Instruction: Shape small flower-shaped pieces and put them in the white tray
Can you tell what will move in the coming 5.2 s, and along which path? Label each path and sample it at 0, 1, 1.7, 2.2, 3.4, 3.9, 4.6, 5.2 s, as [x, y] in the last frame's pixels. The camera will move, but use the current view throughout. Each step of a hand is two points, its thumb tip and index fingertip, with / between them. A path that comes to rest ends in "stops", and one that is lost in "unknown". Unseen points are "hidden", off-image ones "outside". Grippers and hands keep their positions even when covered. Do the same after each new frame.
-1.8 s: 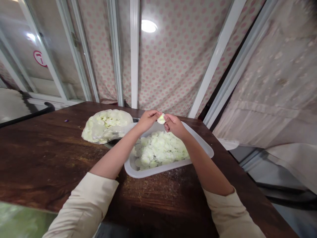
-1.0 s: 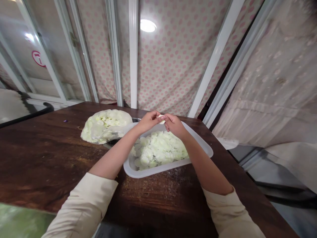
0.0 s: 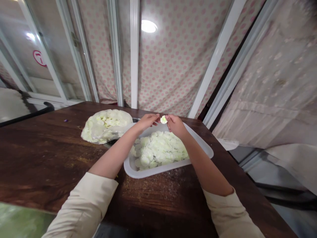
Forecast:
left hand: [160, 117]/[160, 121] [155, 109]/[149, 118] [162, 114]/[162, 120] [158, 111]/[156, 117] [159, 122]/[152, 120] [160, 113]/[160, 119] [156, 111]/[152, 120] [161, 114]/[157, 121]

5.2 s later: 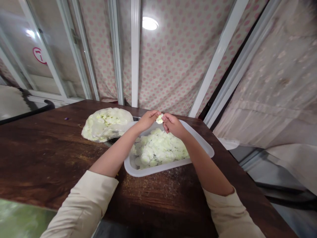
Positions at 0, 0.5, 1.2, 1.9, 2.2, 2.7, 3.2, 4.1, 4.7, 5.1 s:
stack of white-green flower-shaped pieces: [159, 119] [162, 117] [164, 117] [160, 116] [162, 116] [160, 114] [164, 113] [163, 114] [162, 115] [160, 116]
left hand: [162, 113]/[157, 119] [161, 110]/[160, 117] [153, 107]/[151, 116] [162, 111]/[160, 115] [155, 108]/[153, 114] [161, 110]/[157, 117] [161, 110]/[160, 116] [161, 111]/[159, 115] [157, 108]/[155, 117] [161, 111]/[157, 116]

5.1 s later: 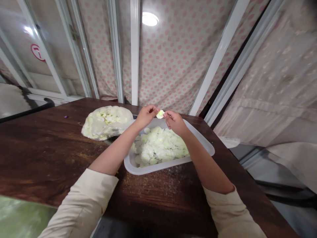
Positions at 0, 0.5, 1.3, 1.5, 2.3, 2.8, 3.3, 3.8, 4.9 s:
left hand: [161, 109]/[157, 115] [156, 107]/[155, 116] [156, 109]/[152, 115] [157, 107]/[157, 114] [154, 107]/[150, 115] [163, 110]/[158, 116] [157, 108]/[152, 116] [162, 112]/[160, 117] [161, 110]/[157, 116]

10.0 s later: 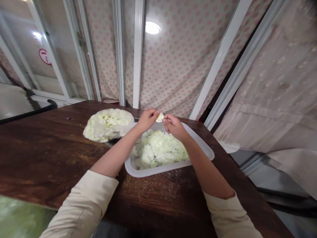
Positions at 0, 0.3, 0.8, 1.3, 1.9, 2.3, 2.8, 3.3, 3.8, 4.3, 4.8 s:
left hand: [160, 112]/[153, 118] [157, 110]/[151, 118] [161, 114]/[160, 117] [161, 112]/[155, 119] [158, 109]/[148, 117] [158, 113]/[155, 119] [156, 109]/[151, 120] [160, 119]/[155, 124] [159, 120]/[156, 124] [165, 126]/[154, 128] [161, 122]/[159, 127]

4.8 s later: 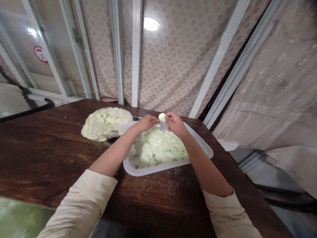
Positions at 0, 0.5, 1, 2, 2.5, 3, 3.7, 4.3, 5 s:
left hand: [160, 121]/[158, 126] [163, 121]/[162, 121] [163, 115]/[159, 120] [162, 115]/[158, 120] [157, 110]/[156, 116] [163, 114]/[159, 118] [160, 111]/[159, 117] [155, 110]/[158, 115] [161, 114]/[157, 120]

